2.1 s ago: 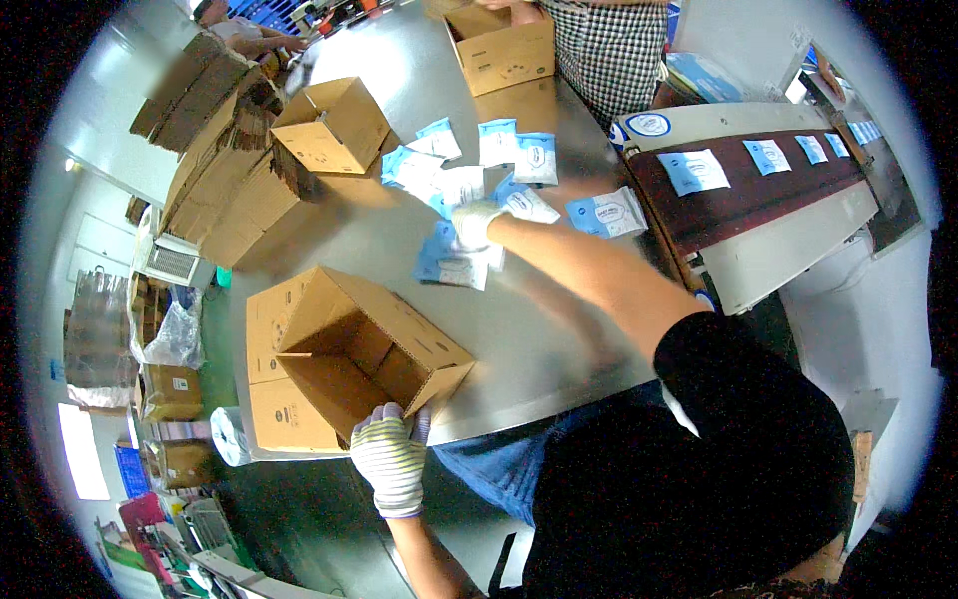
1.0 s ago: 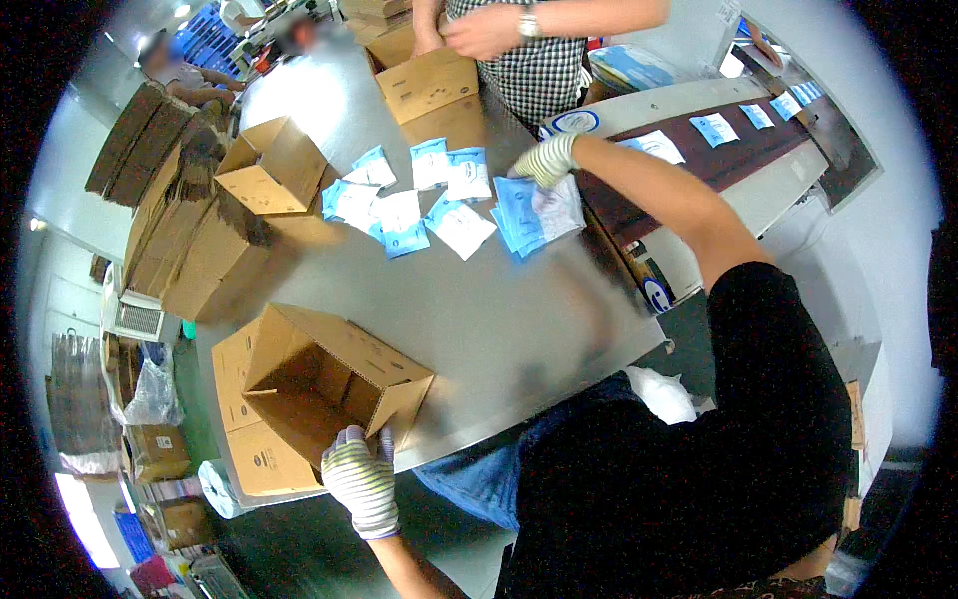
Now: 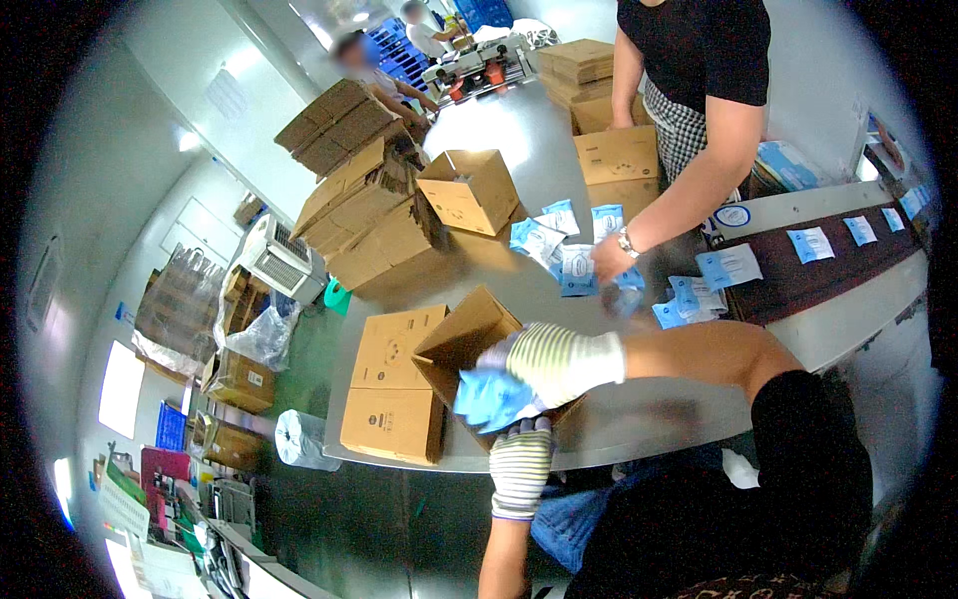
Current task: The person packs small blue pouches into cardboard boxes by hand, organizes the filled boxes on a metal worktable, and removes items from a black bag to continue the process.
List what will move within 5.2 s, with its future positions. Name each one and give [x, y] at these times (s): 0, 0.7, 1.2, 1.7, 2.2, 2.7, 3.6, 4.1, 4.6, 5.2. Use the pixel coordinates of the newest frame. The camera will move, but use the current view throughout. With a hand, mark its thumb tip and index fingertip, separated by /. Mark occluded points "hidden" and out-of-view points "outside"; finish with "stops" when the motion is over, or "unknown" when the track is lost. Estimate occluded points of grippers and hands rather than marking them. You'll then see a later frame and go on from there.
brown cardboard box: [482, 356] [503, 367] [515, 369] [513, 367] [508, 371] [503, 382] [526, 378] [528, 384] [517, 386] [507, 387]
bunch of blue and white pouches: [494, 397] [541, 399] [545, 410] stops
bunch of blue and white pouches: [692, 302] [692, 302] [692, 302] [682, 328] [656, 382] [468, 384] [525, 389] stops
bunch of blue and white pouches: hidden hidden hidden hidden [692, 295] [692, 295] [692, 295] [692, 295] [694, 296] [623, 357]
left hand: [554, 435]/[540, 432] [558, 450]/[542, 440] [550, 438]/[536, 442] [551, 440]/[538, 437] [555, 448]/[541, 437] [567, 450]/[560, 444] [565, 456]/[560, 458] [568, 453]/[556, 456] [573, 454]/[564, 450] [576, 457]/[565, 448]
right hand: [524, 400]/[494, 372] [573, 431]/[564, 396] [675, 300]/[671, 282] [693, 342]/[683, 309] [685, 389]/[661, 356] [506, 377]/[492, 353] [740, 244]/[735, 219] [704, 267]/[700, 246] [714, 283]/[701, 265] [646, 380]/[627, 344]

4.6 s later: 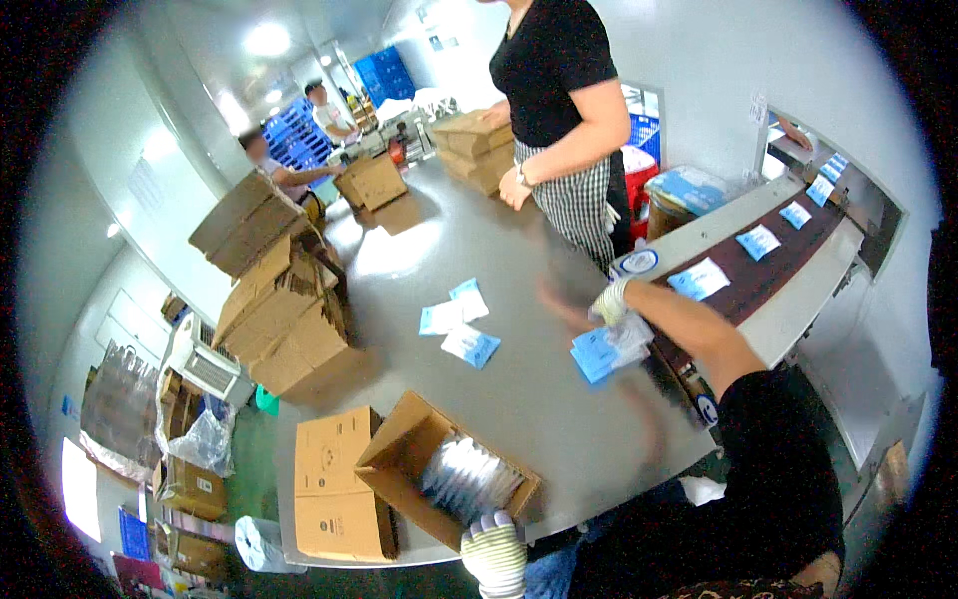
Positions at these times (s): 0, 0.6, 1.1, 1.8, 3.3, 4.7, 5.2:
brown cardboard box: [445, 470] [447, 460] [463, 462] [401, 352] [397, 259] stops
brown cardboard box: [335, 488] [335, 488] [335, 488] [335, 488] [467, 491] [471, 470] [476, 474]
bunch of blue and white pouches: [609, 347] [544, 423] [442, 455] hidden hidden hidden hidden
left hand: [518, 519]/[508, 517] [521, 521]/[508, 515] [530, 520]/[523, 517] [431, 528]/[401, 515] [368, 562]/[373, 559] [397, 566]/[398, 567] [402, 556]/[399, 562]
right hand: [625, 330]/[610, 317] [571, 439]/[546, 411] [454, 464]/[430, 446] [416, 387]/[409, 373] [485, 382]/[486, 340] [473, 401]/[461, 344] [475, 402]/[461, 348]

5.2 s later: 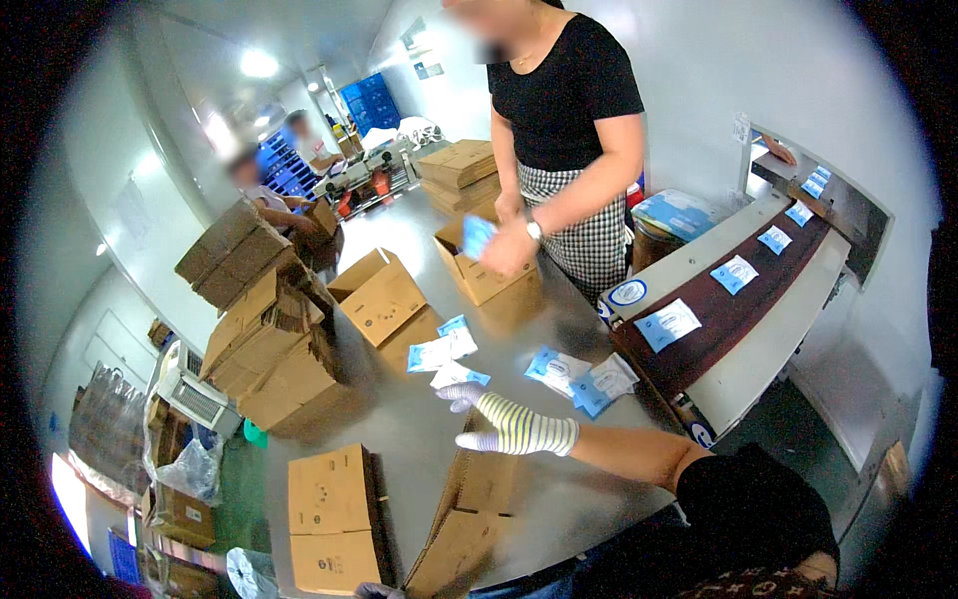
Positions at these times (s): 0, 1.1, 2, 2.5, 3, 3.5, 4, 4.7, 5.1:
brown cardboard box: [464, 512] [468, 520] [418, 492] [445, 524] [426, 505] [426, 504] [428, 509] stops
left hand: [399, 592]/[396, 597] [525, 575]/[489, 571] [404, 559]/[387, 541] outside/[358, 587] [470, 554]/[454, 559] [483, 542]/[460, 547] [478, 534]/[460, 550] stops
right hand: [459, 446]/[442, 394] [481, 488]/[472, 413] [443, 477]/[456, 429] [479, 553]/[472, 519] [506, 533]/[492, 501] [518, 538]/[507, 504] stops

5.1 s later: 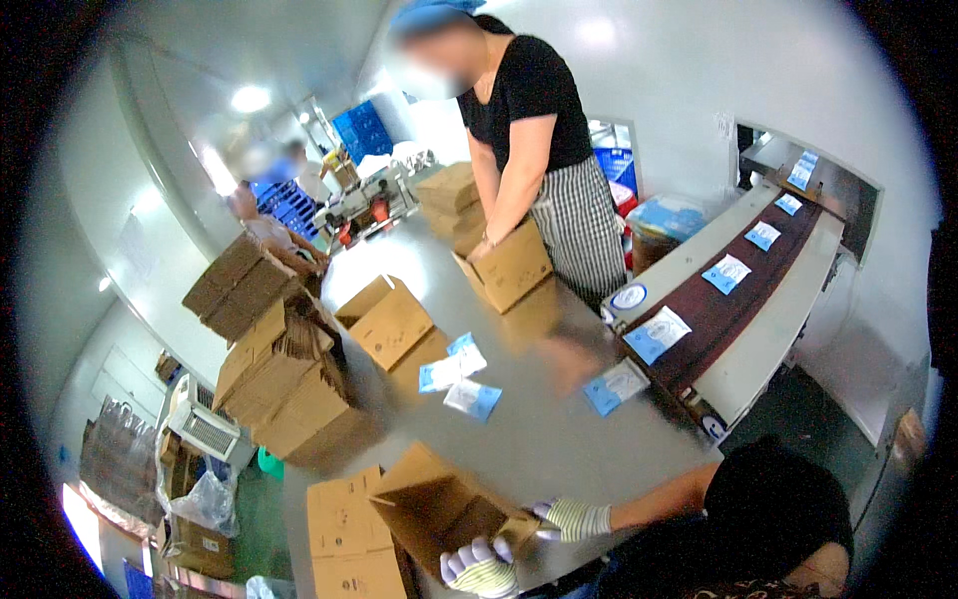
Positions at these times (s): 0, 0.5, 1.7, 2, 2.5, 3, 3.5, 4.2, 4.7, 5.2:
bunch of blue and white pouches: [615, 386] [615, 386] [615, 386] [615, 386] [611, 419] [468, 518] [490, 538] [505, 527] stops
left hand: [496, 532]/[483, 541] [499, 535]/[487, 544] [478, 559]/[470, 546] [478, 563]/[467, 551] [505, 561]/[492, 557] [531, 552]/[520, 553] [538, 549]/[531, 554] [531, 553]/[515, 561] [517, 550]/[506, 555] [517, 549]/[505, 550]
right hand: [538, 535]/[527, 509] [539, 531]/[527, 505] [599, 370]/[591, 350] [622, 354]/[606, 336] [622, 426]/[611, 399] [505, 521]/[463, 494] [505, 539]/[506, 532] [534, 242]/[518, 212] [607, 327]/[601, 313] [613, 358]/[607, 352]

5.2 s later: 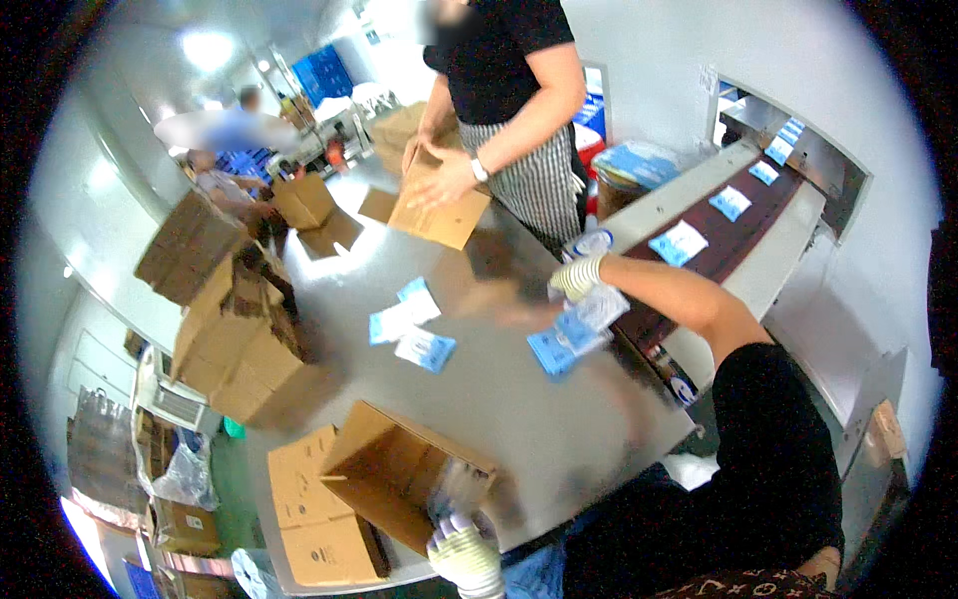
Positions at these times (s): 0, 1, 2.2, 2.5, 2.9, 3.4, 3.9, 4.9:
brown cardboard box: [404, 473] [408, 485] [434, 470] [442, 473] [425, 499] [417, 504] [419, 506] [431, 479]
bunch of blue and white pouches: [569, 338] [551, 425] [407, 459] [447, 494] [438, 497] [438, 497] [438, 497] hidden
bunch of blue and white pouches: hidden [579, 358] [579, 358] [579, 358] [579, 358] [577, 353] [533, 442] [429, 466]
left hand: [472, 516]/[460, 517] [485, 523]/[474, 530] [515, 502]/[501, 496] [531, 516]/[517, 497] [504, 539]/[493, 541] [488, 543]/[479, 546] [505, 545]/[488, 544] [477, 585]/[451, 581]
right hand: [570, 308]/[563, 301] [566, 440]/[554, 402] [434, 478]/[388, 455] [471, 517]/[410, 504] [551, 483]/[529, 454] [588, 349]/[571, 330] [562, 454]/[531, 405] [496, 516]/[481, 505]

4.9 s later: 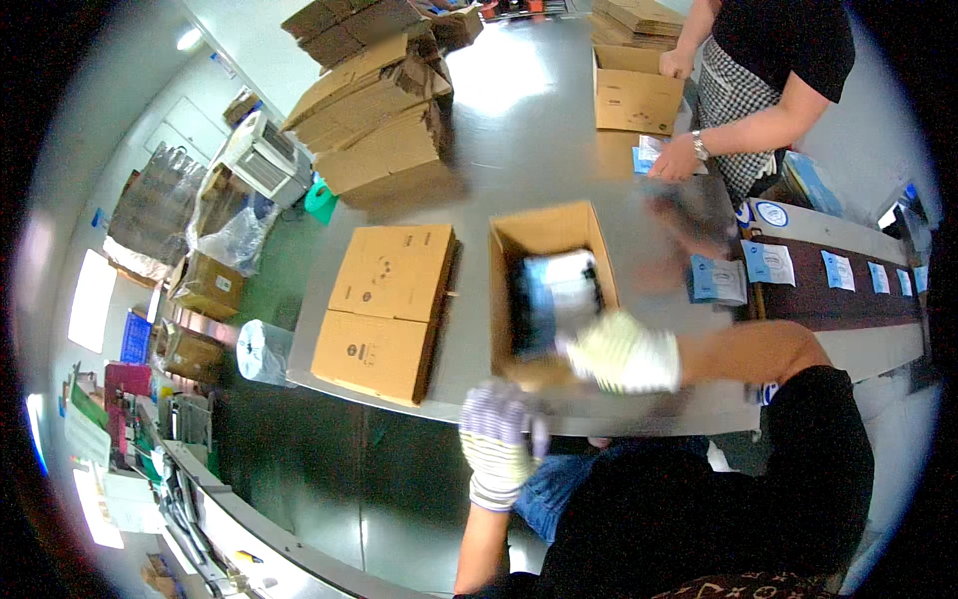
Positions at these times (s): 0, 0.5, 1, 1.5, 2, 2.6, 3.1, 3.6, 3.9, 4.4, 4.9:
brown cardboard box: [551, 292] [500, 21] stops
brown cardboard box: [382, 310] [377, 302] [483, 353] [584, 350] [559, 329] [559, 336] [528, 295] [555, 334] [548, 339] [529, 325] [516, 327]
left hand: [537, 419]/[526, 397] [416, 380]/[389, 361] [423, 482]/[407, 458] [455, 428]/[455, 411] [462, 389]/[451, 367] [582, 363]/[572, 338] [466, 383]/[464, 361] [467, 410]/[452, 396] [486, 415]/[480, 382] [554, 413]/[521, 412] [549, 405]/[516, 408]
right hand: [582, 364]/[576, 345] [540, 377]/[529, 344] [587, 249]/[600, 202] [663, 244]/[660, 223] [599, 293]/[598, 230] [574, 304]/[574, 260] [615, 330]/[629, 243] [581, 392]/[584, 338] [568, 347]/[581, 314] [567, 359]/[549, 318] [568, 350]/[545, 311]

